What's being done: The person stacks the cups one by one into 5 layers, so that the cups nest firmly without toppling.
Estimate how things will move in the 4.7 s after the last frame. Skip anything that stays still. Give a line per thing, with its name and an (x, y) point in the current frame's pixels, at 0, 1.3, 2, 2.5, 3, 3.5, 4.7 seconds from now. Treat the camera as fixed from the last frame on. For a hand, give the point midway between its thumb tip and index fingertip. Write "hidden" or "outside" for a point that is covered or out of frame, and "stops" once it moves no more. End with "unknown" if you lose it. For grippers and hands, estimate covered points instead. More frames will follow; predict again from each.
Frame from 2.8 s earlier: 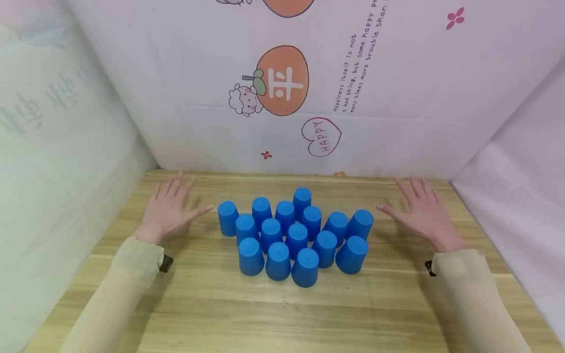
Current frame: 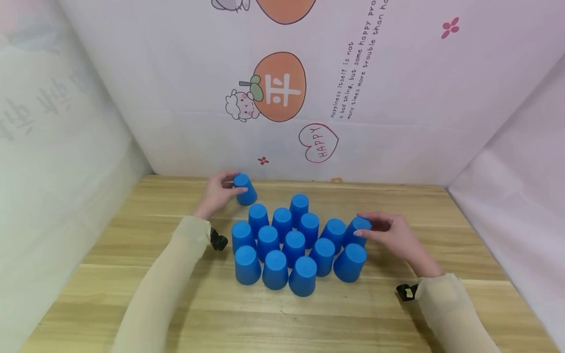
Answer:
blue plastic cup: (358, 231) (357, 217) (292, 162) (270, 171) (265, 186) (264, 189) (261, 191)
left hand: (248, 180) (263, 209) stops
right hand: (363, 223) (366, 207) (306, 153) (279, 162) (271, 176) (270, 180) (314, 185)

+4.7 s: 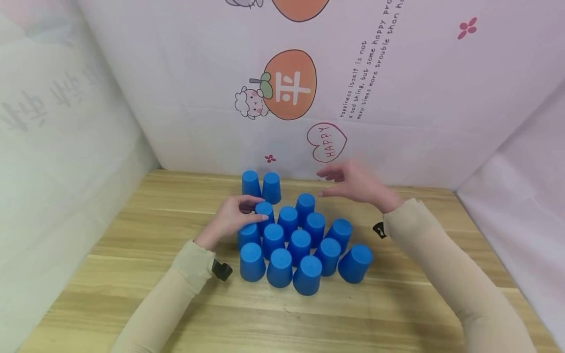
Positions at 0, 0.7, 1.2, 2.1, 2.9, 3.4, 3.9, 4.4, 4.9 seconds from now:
blue plastic cup: (265, 216) (264, 215) (264, 213) (292, 161) (293, 190) stops
blue plastic cup: (305, 207) (304, 207) (305, 208) (310, 211) (310, 212) (310, 212) (311, 211) (311, 211) (317, 207)
left hand: (270, 209) (270, 208) (270, 206) (294, 151) (301, 180) (299, 176) (279, 156) (259, 203) (253, 227)
right hand: (322, 185) (308, 201) (308, 202) (315, 204) (315, 204) (316, 204) (316, 204) (316, 204) (324, 199)

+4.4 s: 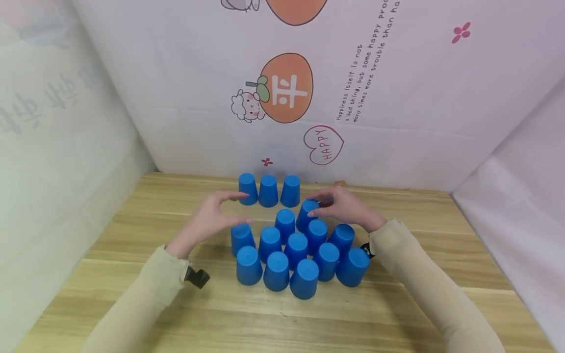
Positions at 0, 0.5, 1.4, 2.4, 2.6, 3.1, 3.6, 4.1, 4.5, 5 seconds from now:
blue plastic cup: (308, 214) (315, 209) (312, 193) stops
blue plastic cup: (342, 237) (342, 237) (342, 237) (342, 237) (342, 237) (342, 237) (345, 229) (343, 205) (333, 197) (333, 195)
left hand: (256, 206) (250, 230) stops
right hand: (313, 207) (321, 202) (318, 182) (346, 220) (346, 229) (346, 242) (349, 232) (348, 206) (337, 199) (346, 199)

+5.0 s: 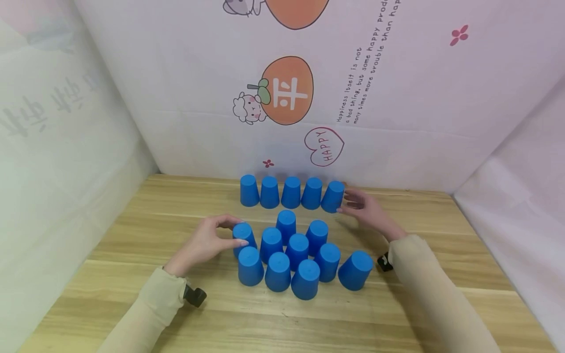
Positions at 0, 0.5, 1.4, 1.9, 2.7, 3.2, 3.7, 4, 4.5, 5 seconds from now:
blue plastic cup: (244, 236) (245, 236) (246, 237) (242, 191) (259, 168) stops
blue plastic cup: (356, 270) (356, 270) (355, 268) (354, 268) (366, 238) (354, 207) (344, 172) (336, 169) (329, 171) (330, 171)
left hand: (251, 232) (251, 232) (253, 242) (249, 194) (262, 169) (250, 169) (256, 211) (258, 245) (259, 259) (256, 256)
right hand: (347, 200) (365, 231) (358, 273) (356, 272) (368, 242) (355, 208) (345, 172) (340, 170) (334, 172) (342, 172)

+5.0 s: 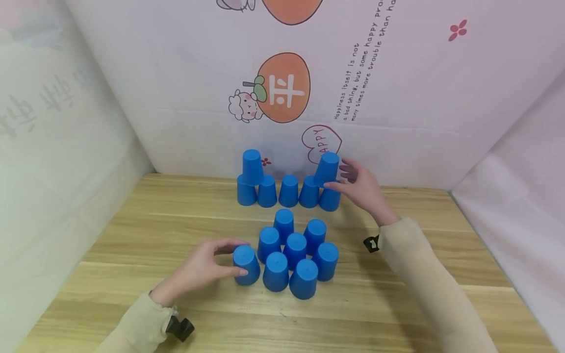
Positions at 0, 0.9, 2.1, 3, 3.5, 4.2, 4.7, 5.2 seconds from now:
blue plastic cup: (246, 265) (233, 229) (269, 176) (276, 162) (275, 166) stops
left hand: (253, 256) (237, 222) (271, 166) (280, 153) (281, 157) (284, 174) (278, 229) (280, 238)
right hand: (340, 170) (335, 200) (320, 227) stops

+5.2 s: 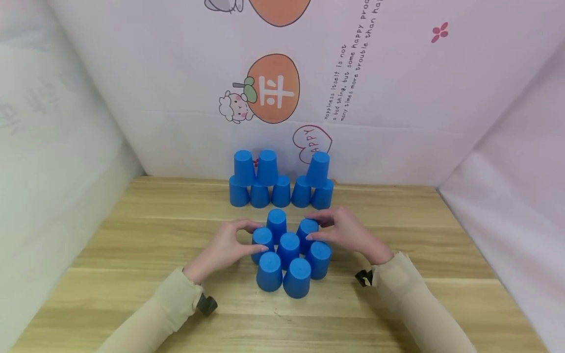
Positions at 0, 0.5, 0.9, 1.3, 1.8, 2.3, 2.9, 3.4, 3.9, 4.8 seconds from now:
blue plastic cup: (307, 234) (305, 212) (302, 157) (294, 159) (293, 168) stops
right hand: (312, 227) (313, 204) (313, 149) (301, 148) (298, 156) (302, 155) (323, 159) (332, 194) (325, 240) (321, 261)

